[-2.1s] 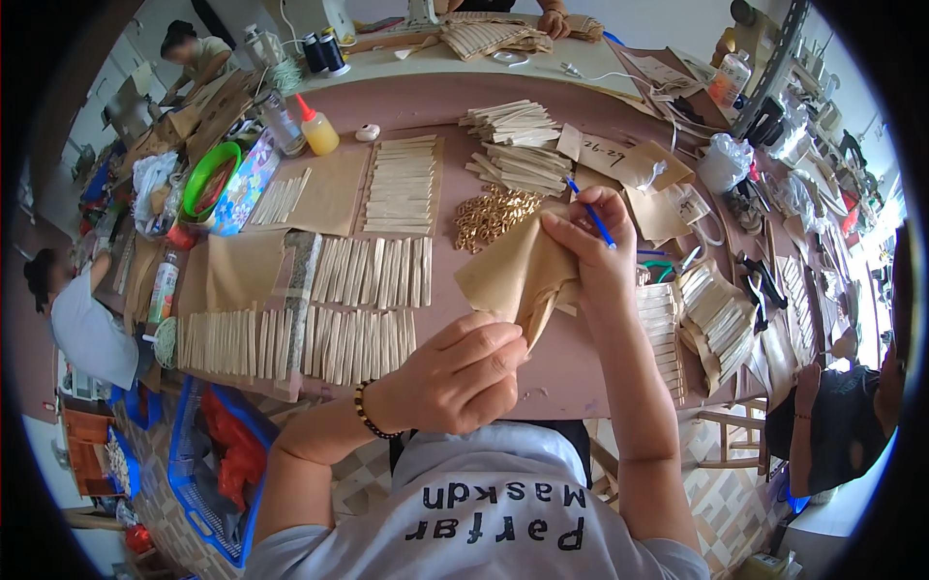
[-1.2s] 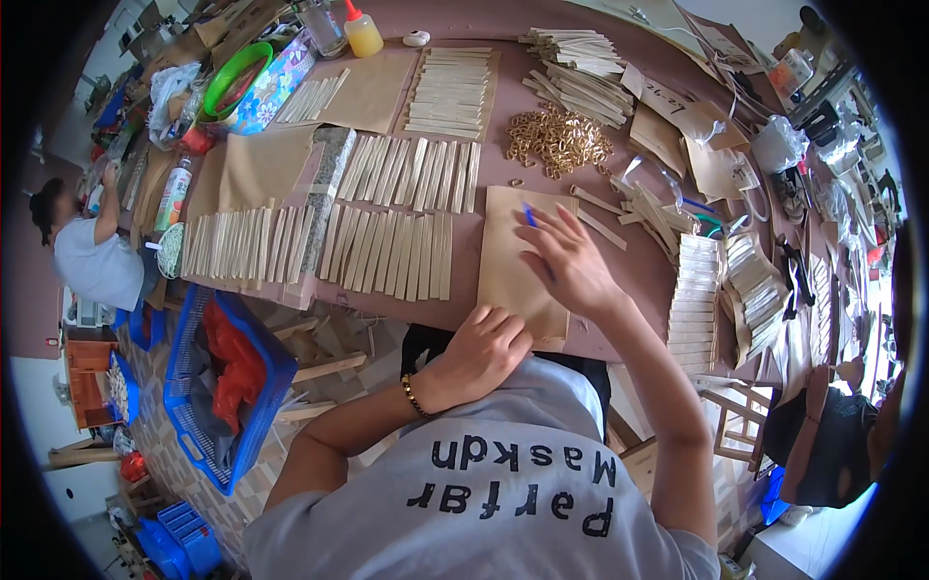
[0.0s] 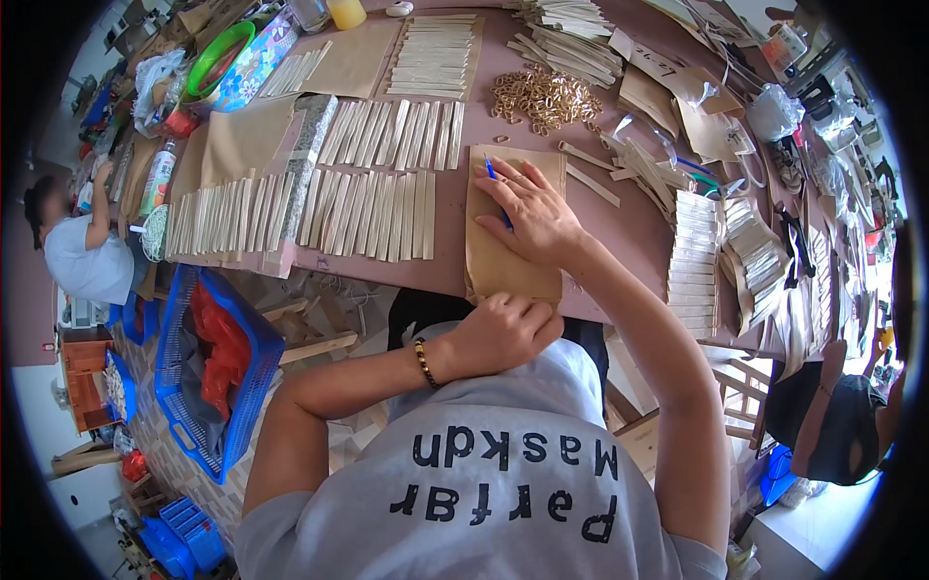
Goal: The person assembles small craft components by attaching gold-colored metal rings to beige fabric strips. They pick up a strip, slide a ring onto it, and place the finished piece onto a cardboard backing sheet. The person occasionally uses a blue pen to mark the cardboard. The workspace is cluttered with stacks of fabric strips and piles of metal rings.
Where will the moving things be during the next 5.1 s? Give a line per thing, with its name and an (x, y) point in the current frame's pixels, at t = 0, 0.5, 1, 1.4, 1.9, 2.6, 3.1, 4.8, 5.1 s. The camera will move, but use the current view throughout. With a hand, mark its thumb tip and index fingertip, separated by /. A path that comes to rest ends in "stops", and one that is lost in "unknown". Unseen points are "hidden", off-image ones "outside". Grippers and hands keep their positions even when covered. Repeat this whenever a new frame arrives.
brown cardboard backing sheet: (514, 226) (513, 225) (511, 231) (514, 230) (514, 236) (513, 239) (513, 241) (514, 240) (523, 262)
blue pen: (498, 194) (496, 192) (494, 190) (501, 192) (500, 192) (507, 192) (511, 195) (600, 184) (619, 119)
left hand: (539, 334)/(537, 324) (550, 331)/(541, 322) (529, 347)/(537, 332) (472, 338)/(482, 318) (461, 346)/(460, 338) (474, 326)/(466, 351) (459, 312)/(456, 315) (539, 271)/(540, 211) (543, 317)/(549, 252)
right hand: (484, 220)/(483, 180) (483, 223)/(482, 181) (484, 220)/(481, 179) (485, 220)/(482, 179) (486, 222)/(481, 181) (491, 221)/(488, 180) (492, 223)/(491, 181) (571, 189)/(572, 161) (609, 137)/(607, 106)

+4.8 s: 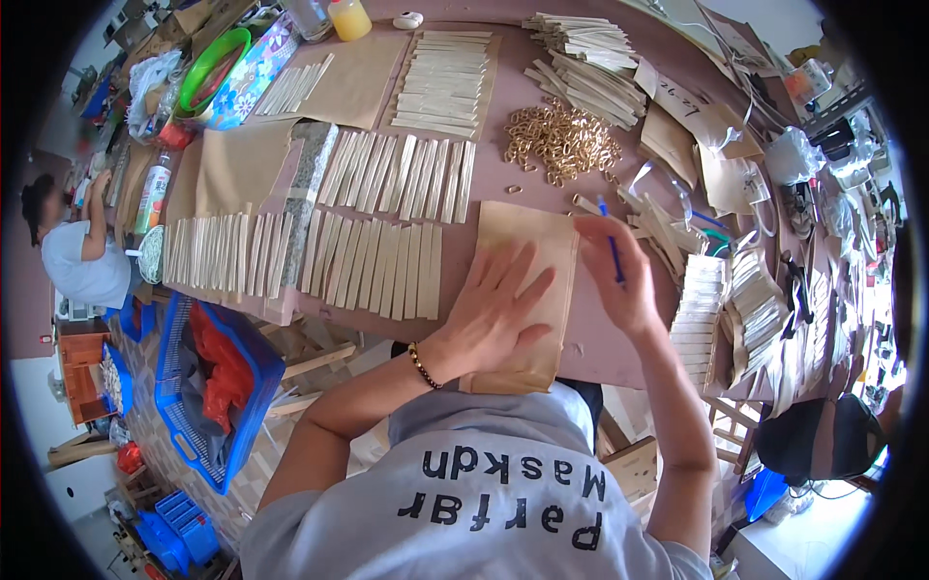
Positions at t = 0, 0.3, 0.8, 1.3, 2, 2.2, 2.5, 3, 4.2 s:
brown cardboard backing sheet: (520, 296) (527, 316) (536, 315) stops
blue pen: (613, 244) (638, 166) (621, 157) stops
beige strip with gold ring: (603, 244) (603, 244) (590, 236) (576, 214) (565, 234) (548, 243) (539, 247) (538, 247) (545, 241)
left hand: (542, 329)/(548, 270) (542, 372)/(554, 310) (551, 368)/(563, 308) (540, 331)/(534, 273) (540, 327)/(534, 274) (539, 330)/(533, 275) (540, 331)/(532, 273) (540, 319)/(532, 276) (541, 316)/(527, 271)
right hand: (583, 251)/(587, 220) (627, 189)/(628, 155) (585, 232)/(581, 215) (621, 252)/(612, 233) (573, 263)/(574, 250) (568, 255)/(565, 257) (557, 251)/(554, 260) (555, 250)/(553, 259) (595, 218)/(596, 201)

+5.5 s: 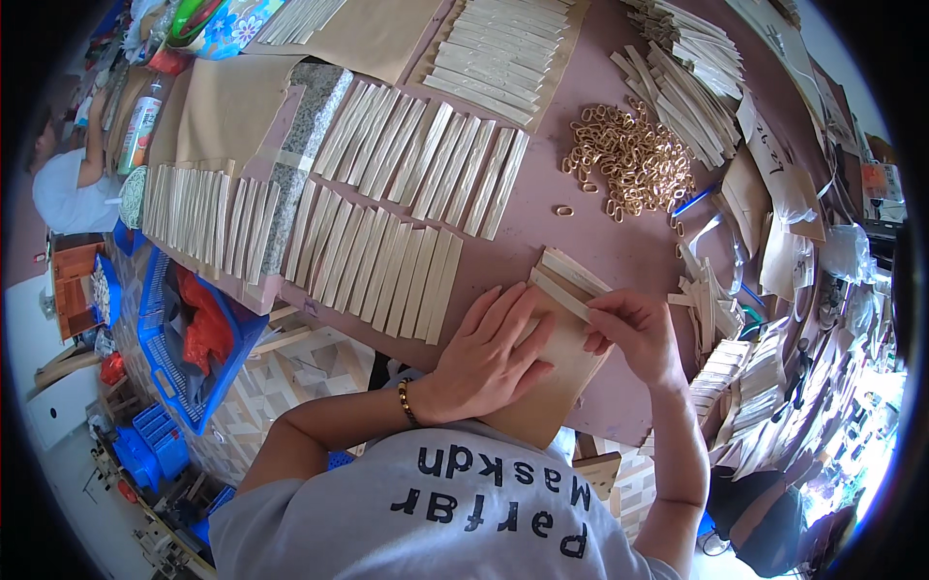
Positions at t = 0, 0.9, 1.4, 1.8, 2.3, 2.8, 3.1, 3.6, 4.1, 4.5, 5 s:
beige strip with gold ring: (566, 297) (571, 294) (572, 294) (585, 289) stops
bunch of beige strips: (713, 307) (713, 307) (713, 307) (709, 301) (724, 304) (560, 293) (525, 308) (512, 360) (525, 358) (533, 354) (539, 356)
beige strip with gold ring: hidden hidden hidden hidden hidden hidden hidden (525, 350) (569, 302) stops
left hand: (542, 369)/(551, 319) (541, 367)/(546, 318) (535, 365)/(544, 315) (542, 359)/(557, 307) (618, 380)/(640, 293) (543, 270)/(585, 252) (549, 347)/(552, 263) (523, 387)/(535, 339) (501, 364)/(532, 331) stops
right hand: (594, 315)/(586, 310) (606, 318)/(607, 316) (603, 317)/(614, 308) (703, 312)/(723, 298) (694, 305)/(699, 279) (555, 347)/(578, 336) (535, 347)/(550, 336) (543, 386)/(551, 376) (592, 322)/(594, 323) (588, 314)/(590, 317) (607, 324)/(613, 325)

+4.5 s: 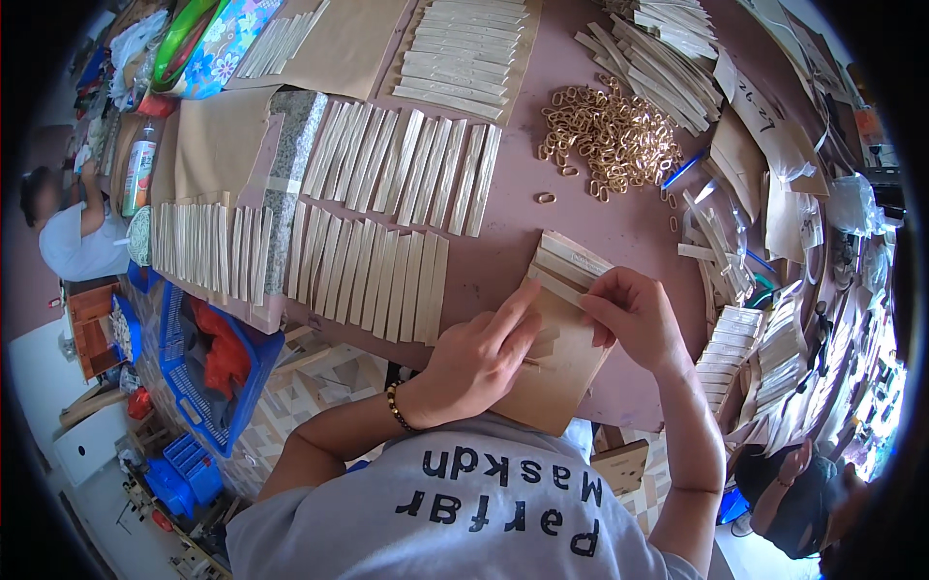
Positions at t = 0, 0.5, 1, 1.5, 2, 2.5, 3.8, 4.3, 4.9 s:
bunch of beige strips: (534, 347) (541, 349) (527, 327) (499, 304) (493, 327) (531, 365) (497, 323) (515, 372) (521, 365)
beige strip with gold ring: hidden hidden hidden (539, 302) (607, 309) (557, 301) stops
beige strip with gold ring: hidden hidden hidden hidden hidden hidden (532, 327) (576, 320) (550, 319)
left hand: (506, 358)/(530, 321) (508, 357)/(531, 321) (520, 345)/(527, 314) (511, 308)/(529, 300) (493, 337)/(493, 330) (517, 363)/(515, 353) (506, 328)/(544, 309) (497, 372)/(517, 344) (490, 369)/(514, 330)
right hand: (587, 300)/(590, 304) (609, 309)/(616, 309) (599, 313)/(616, 308) (517, 350)/(531, 338) (597, 335)/(598, 328) (574, 307)/(575, 312) (518, 362)/(524, 345) (590, 326)/(586, 326) (563, 318)/(562, 323)

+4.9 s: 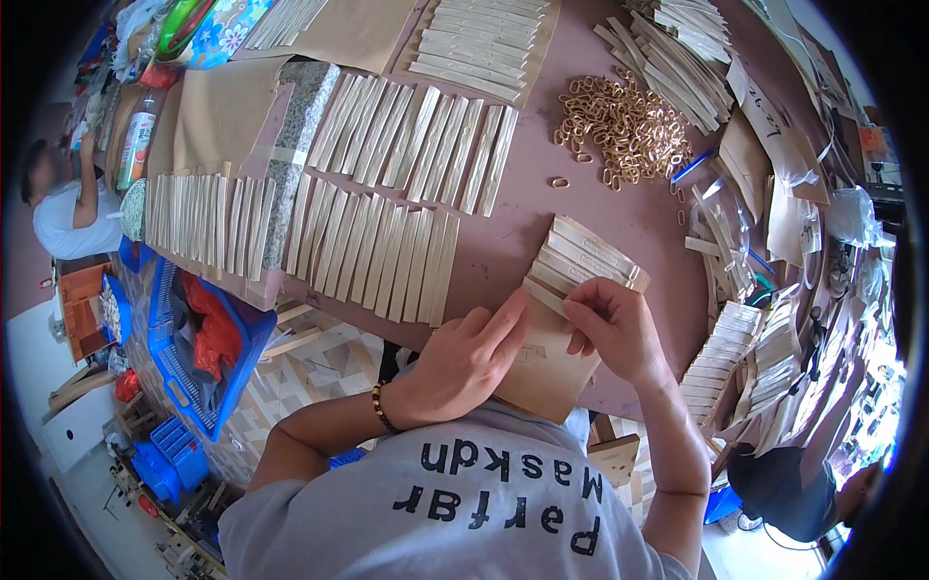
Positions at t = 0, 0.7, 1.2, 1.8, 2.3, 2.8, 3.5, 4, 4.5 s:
bunch of beige strips: (525, 351) (525, 352) (511, 306) (511, 338) (495, 338) (515, 358) (519, 371) stops
left hand: (493, 354)/(519, 315) (493, 350)/(515, 316) (519, 332)/(546, 318) (524, 362)/(552, 322) (519, 374)/(527, 346) (487, 362)/(506, 344) (492, 365)/(519, 330) stops
right hand: (569, 305)/(567, 310) (596, 319)/(608, 318) (557, 363)/(568, 352) (548, 365)/(556, 337) (535, 378)/(541, 358) (587, 343)/(583, 341) (578, 332)/(574, 341) (583, 332)/(580, 339) (582, 332)/(599, 333)

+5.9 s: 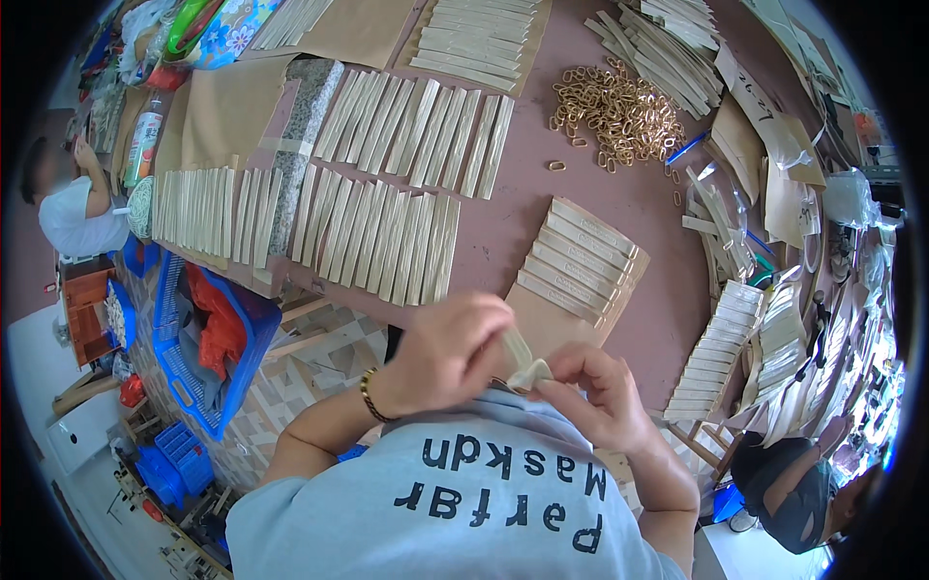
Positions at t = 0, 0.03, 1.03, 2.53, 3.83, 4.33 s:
bunch of beige strips: (517, 351) (510, 342) (507, 386) (518, 363) (541, 325) (543, 326)
beige strip with gold ring: (533, 373) (536, 368) (551, 312) stops
left hand: (496, 332)/(508, 319) (483, 320)/(493, 306) (488, 365)/(499, 356) (486, 358)/(496, 346) (488, 355)/(500, 336) (488, 356)/(503, 333)
right hand: (545, 382)/(548, 376) (549, 385)/(552, 380) (579, 325)/(578, 320) (583, 330)/(597, 332) (571, 338)/(569, 342) (577, 343)/(583, 348)

